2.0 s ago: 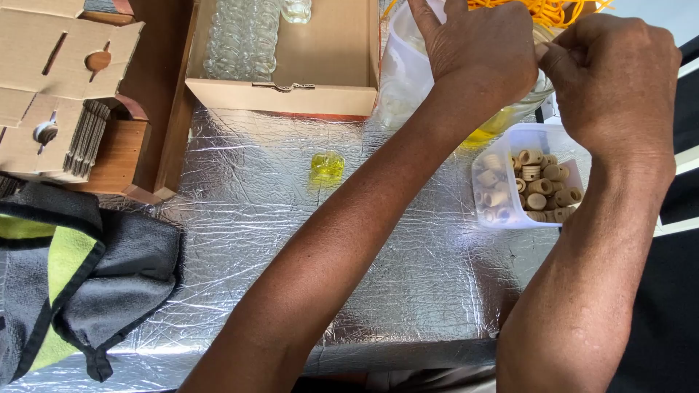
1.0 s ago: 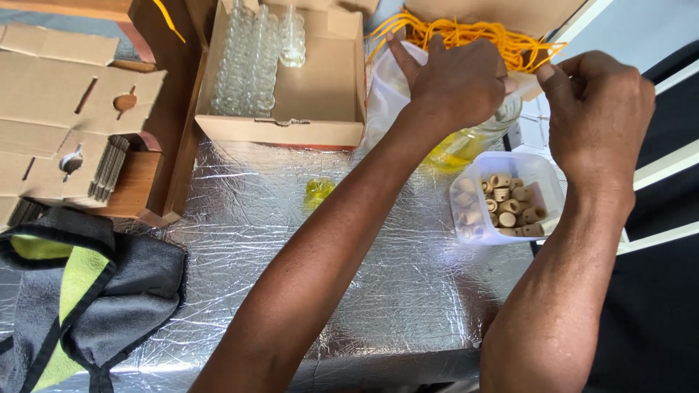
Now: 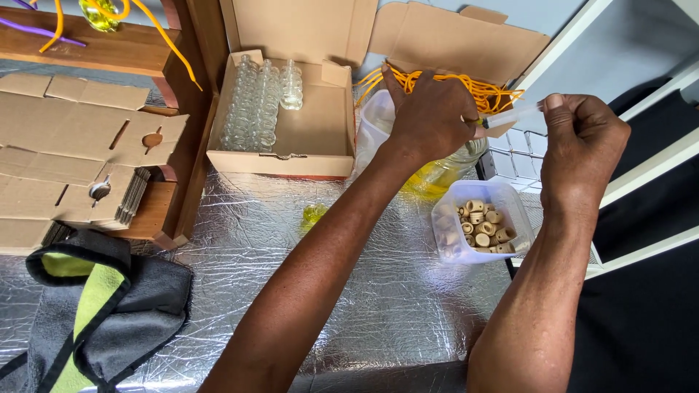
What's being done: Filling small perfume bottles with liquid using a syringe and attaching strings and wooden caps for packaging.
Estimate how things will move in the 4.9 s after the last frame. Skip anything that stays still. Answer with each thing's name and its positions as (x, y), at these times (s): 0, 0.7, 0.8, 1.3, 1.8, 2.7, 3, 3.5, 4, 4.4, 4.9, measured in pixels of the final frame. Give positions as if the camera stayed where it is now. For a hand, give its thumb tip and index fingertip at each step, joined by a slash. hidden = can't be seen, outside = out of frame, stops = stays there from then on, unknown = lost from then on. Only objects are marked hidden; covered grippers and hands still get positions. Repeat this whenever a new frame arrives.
plastic syringe: (507, 117) (506, 117) (506, 120) (424, 130) (348, 163) (335, 174) (333, 174) (331, 178) stops
left hand: (483, 134)/(470, 136) (502, 104)/(472, 100) (469, 130)/(439, 118) (319, 247)/(316, 193) (317, 227)/(318, 209) (318, 226)/(321, 209) (315, 225)/(321, 210) (314, 225)/(321, 212) (312, 224)/(321, 212) (322, 224)/(312, 230) (323, 224)/(315, 229)
right hand: (550, 94)/(541, 104) (497, 121)/(520, 92) (502, 119)/(529, 86) (419, 121)/(461, 98) (351, 149)/(382, 113) (336, 160)/(362, 127) (335, 162)/(360, 128) (336, 165)/(358, 132) (336, 164)/(358, 131) (324, 167)/(350, 136) (324, 168)/(348, 137)

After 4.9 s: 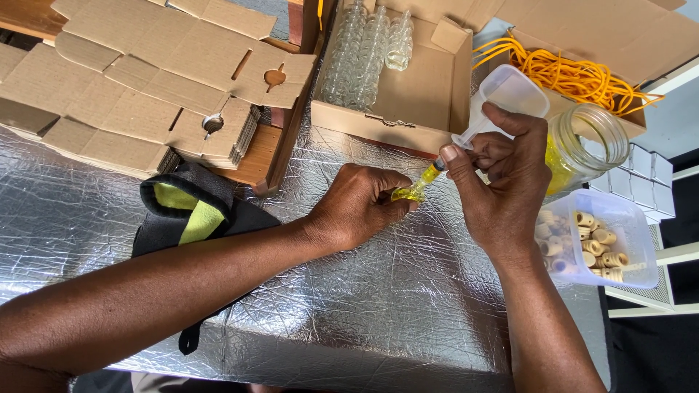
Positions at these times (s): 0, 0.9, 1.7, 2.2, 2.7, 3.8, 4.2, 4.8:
plastic syringe: (447, 158) (444, 160) (444, 160) (444, 160) (443, 161) (441, 159) (473, 148) (535, 77)
left hand: (417, 205)/(408, 209) (417, 204)/(401, 212) (416, 204)/(400, 212) (416, 204)/(406, 210) (416, 205)/(399, 210) (406, 199)/(417, 182) (406, 191)/(411, 172) (401, 192)/(412, 173)
right hand: (448, 146)/(489, 116) (449, 146)/(484, 121) (449, 146)/(481, 123) (449, 146)/(480, 123) (449, 144)/(477, 128) (459, 149)/(480, 130) (480, 142)/(514, 133) (534, 72)/(545, 45)

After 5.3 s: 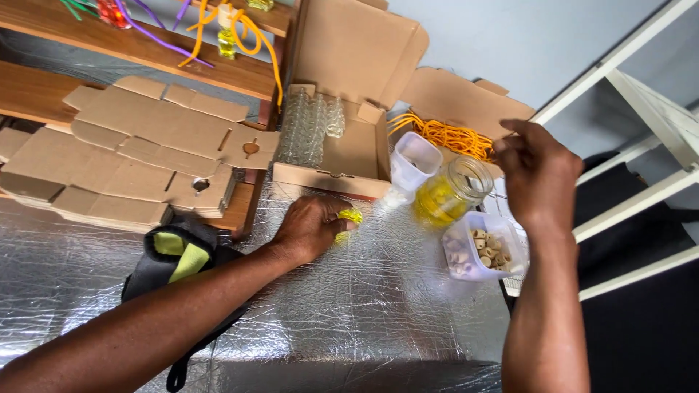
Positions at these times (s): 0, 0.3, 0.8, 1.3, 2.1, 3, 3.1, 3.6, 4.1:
small clear plastic stopper: hidden hidden hidden hidden (399, 181) (348, 213) (349, 213) hidden hidden
left hand: (357, 226)/(354, 210) (355, 223)/(353, 209) (339, 221)/(343, 206) (340, 224)/(343, 213) (341, 222)/(343, 212) (344, 222)/(346, 214) (340, 222)/(342, 218) (341, 221)/(344, 219) (338, 220)/(347, 210)
right hand: (501, 143)/(502, 124) (503, 229)/(494, 227) (406, 244)/(391, 234) (435, 199)/(422, 195) (406, 180)/(397, 174) (349, 210)/(347, 206) (350, 211)/(349, 208) (348, 210)/(349, 217) (350, 218)/(349, 192)

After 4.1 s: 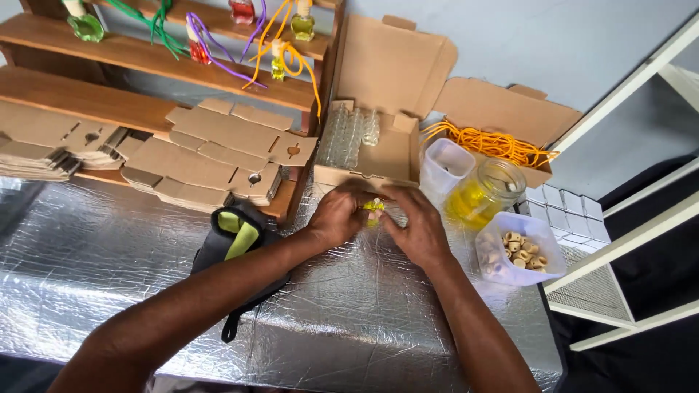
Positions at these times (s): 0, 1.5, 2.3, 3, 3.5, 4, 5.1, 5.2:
small glass bottle of yellow perfume: (374, 206) hidden (384, 198) (391, 191) (395, 187) (398, 183) hidden hidden
grey and green cloth: (236, 242) (377, 230) (356, 218) (362, 208) (365, 226) (367, 228) (390, 218) (388, 221)
left hand: (371, 212)/(380, 203) (401, 204)/(396, 183) (370, 167)/(362, 200) (361, 157)/(369, 184) (381, 175)/(385, 178) (383, 172)/(374, 186) (386, 196)/(397, 180) (384, 198)/(392, 186)
right hand: (380, 209)/(380, 184) (395, 201)/(391, 202) (385, 202)/(389, 199) (405, 188)/(402, 191) (384, 199)/(387, 196) (400, 194)/(409, 177) (417, 185)/(396, 185) (410, 184)/(391, 188)

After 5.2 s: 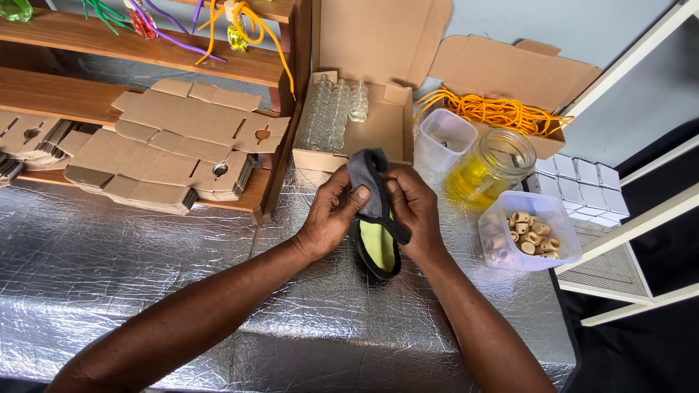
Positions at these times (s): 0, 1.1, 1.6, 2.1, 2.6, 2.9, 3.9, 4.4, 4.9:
grey and green cloth: (375, 213) (358, 205) (369, 207) (354, 198) (337, 192) (358, 187) (358, 191) (346, 184) (357, 211)
left hand: (367, 189)/(375, 175) (360, 164)/(356, 173) (370, 181)/(369, 168) (352, 165)/(357, 176) (335, 157)/(345, 176) (359, 166)/(361, 169) (350, 160)/(368, 173) (331, 141)/(341, 171) (358, 168)/(355, 192)
right hand: (391, 172)/(372, 178) (367, 194)/(369, 190) (387, 180)/(390, 172) (358, 208)/(364, 181) (341, 226)/(344, 184) (364, 190)/(369, 173) (370, 201)/(363, 194) (367, 187)/(357, 184) (369, 198)/(373, 181)

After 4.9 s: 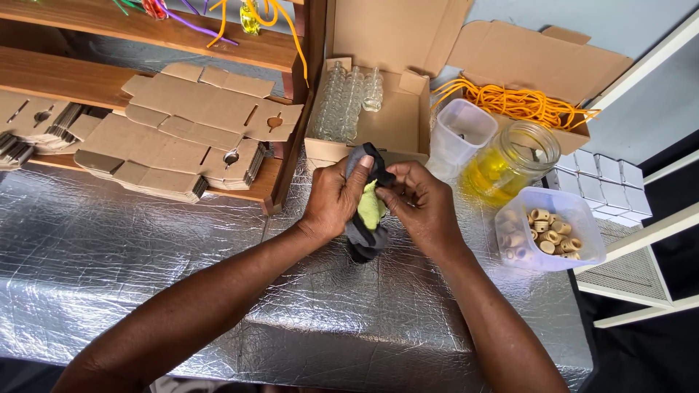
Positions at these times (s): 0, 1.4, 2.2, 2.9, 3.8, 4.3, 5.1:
small glass bottle of yellow perfume: hidden (433, 145) (405, 158) (393, 178) (396, 193) (411, 212) (409, 223)
grey and green cloth: (367, 204) (379, 213) (303, 246) (232, 238) stops
small clear plastic stopper: hidden (444, 132) (412, 144) hidden hidden hidden hidden
left hand: (369, 160)/(366, 185) (377, 210)/(380, 186) (315, 258)/(299, 220) (390, 194)/(404, 153) (387, 210)/(392, 177) (399, 232)/(408, 199) (393, 231)/(415, 201)
right hand: (380, 191)/(385, 174) (439, 158)/(450, 140) (410, 168)/(416, 152) (395, 183)/(395, 165) (421, 168)/(417, 154) (436, 158)/(431, 149) (439, 156)/(433, 147)

